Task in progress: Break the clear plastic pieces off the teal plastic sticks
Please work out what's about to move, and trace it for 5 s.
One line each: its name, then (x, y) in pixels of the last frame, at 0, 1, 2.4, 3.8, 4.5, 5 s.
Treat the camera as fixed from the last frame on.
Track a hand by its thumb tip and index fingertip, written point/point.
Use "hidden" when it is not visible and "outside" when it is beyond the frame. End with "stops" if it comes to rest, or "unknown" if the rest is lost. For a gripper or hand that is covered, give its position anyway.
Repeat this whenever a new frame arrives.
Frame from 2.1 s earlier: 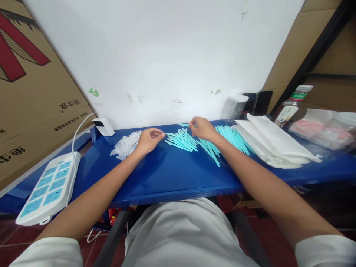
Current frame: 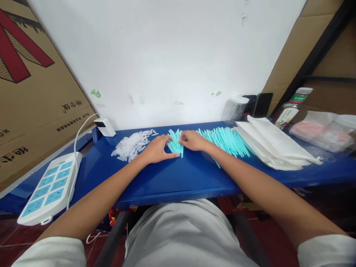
bunch of teal plastic sticks: hidden hidden hidden (201, 139) (201, 133) (200, 123)
left hand: (179, 156)/(173, 143) (178, 154)/(177, 147) (181, 155)/(181, 143) (152, 153)/(147, 140) (155, 144)/(151, 143) (153, 136)/(151, 131)
right hand: (180, 142)/(182, 142) (181, 141)/(186, 143) (183, 144)/(187, 145) (199, 145)/(207, 142) (199, 136)/(204, 135) (198, 124)/(200, 126)

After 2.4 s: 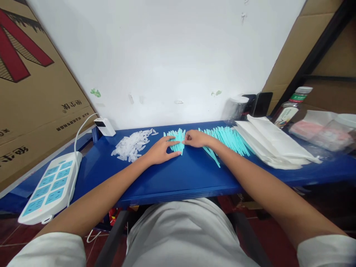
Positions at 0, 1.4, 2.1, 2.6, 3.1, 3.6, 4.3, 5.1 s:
bunch of teal plastic sticks: hidden (201, 139) (200, 132) (200, 123) (186, 130) (187, 128) stops
left hand: (181, 155)/(181, 143) (152, 153)/(147, 140) (155, 144)/(150, 143) (153, 136)/(151, 131) (156, 138)/(156, 139) (159, 133)/(158, 136) (165, 133)/(164, 129) (166, 134)/(166, 131)
right hand: (183, 143)/(187, 145) (198, 145)/(206, 141) (199, 136)/(203, 135) (198, 124)/(200, 126) (188, 134)/(198, 136) (186, 132)/(196, 134) stops

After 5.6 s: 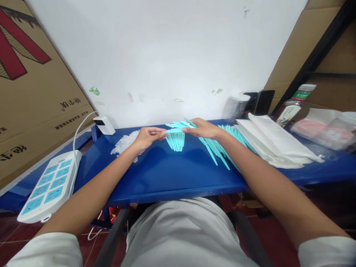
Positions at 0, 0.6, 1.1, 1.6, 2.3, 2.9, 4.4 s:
bunch of teal plastic sticks: (182, 127) (184, 127) (182, 130) (180, 131) stops
left hand: (166, 133)/(167, 130) (155, 143)/(151, 142) (161, 130)/(161, 129) (164, 132)/(163, 130) (161, 126)/(161, 124) (152, 141)/(146, 140) (165, 129)/(165, 131)
right hand: (182, 130)/(191, 132) (183, 131)/(192, 132) (184, 135)/(192, 135) (182, 137)/(189, 137) (179, 136)/(186, 136) (181, 136)/(190, 136) (180, 140)/(188, 140)

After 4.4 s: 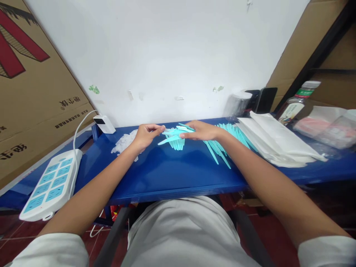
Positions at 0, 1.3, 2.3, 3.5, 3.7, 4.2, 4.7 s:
left hand: (166, 128)/(165, 130) (153, 139)/(152, 136) (165, 132)/(165, 131) (162, 129)/(163, 128) (163, 129)/(163, 128) (167, 135)/(166, 133) (170, 137)/(169, 135)
right hand: (181, 139)/(189, 139) (182, 140)/(189, 140) (181, 138)/(184, 138) (181, 134)/(177, 133) (181, 136)/(173, 131) (179, 141)/(176, 139) (177, 143)/(175, 140)

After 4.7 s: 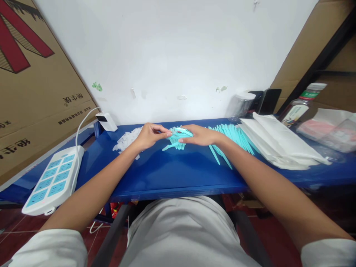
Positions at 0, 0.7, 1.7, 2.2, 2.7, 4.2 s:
bunch of teal plastic sticks: (181, 135) (181, 129) (183, 126) (183, 127) (181, 130) (180, 135)
left hand: (172, 136)/(171, 134) (164, 132)/(162, 134) (168, 134)/(168, 133) (169, 134)/(168, 134) (171, 136)/(170, 137) (167, 127)/(167, 127)
right hand: (179, 142)/(177, 139) (181, 136)/(187, 138) (182, 131)/(188, 137) (183, 133)/(188, 137) (181, 137)/(187, 139) (180, 143)/(192, 144)

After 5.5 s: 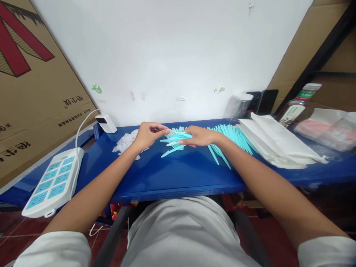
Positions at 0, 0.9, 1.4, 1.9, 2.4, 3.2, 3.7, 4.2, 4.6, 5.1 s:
left hand: (171, 132)/(169, 131) (171, 132)/(169, 130) (173, 135)/(170, 133) (173, 134)/(171, 132) (174, 135)/(172, 133) (175, 134)/(173, 133) (163, 125)/(162, 128) (151, 131)/(150, 132) (155, 136)/(152, 137) (165, 132)/(161, 132)
right hand: (180, 145)/(192, 146) (180, 145)/(191, 146) (179, 148)/(192, 148) (179, 146)/(191, 147) (177, 148)/(188, 147) (176, 148)/(186, 147) (178, 143)/(181, 142) (178, 142)/(188, 142) (178, 143)/(187, 143) (178, 144)/(183, 145)

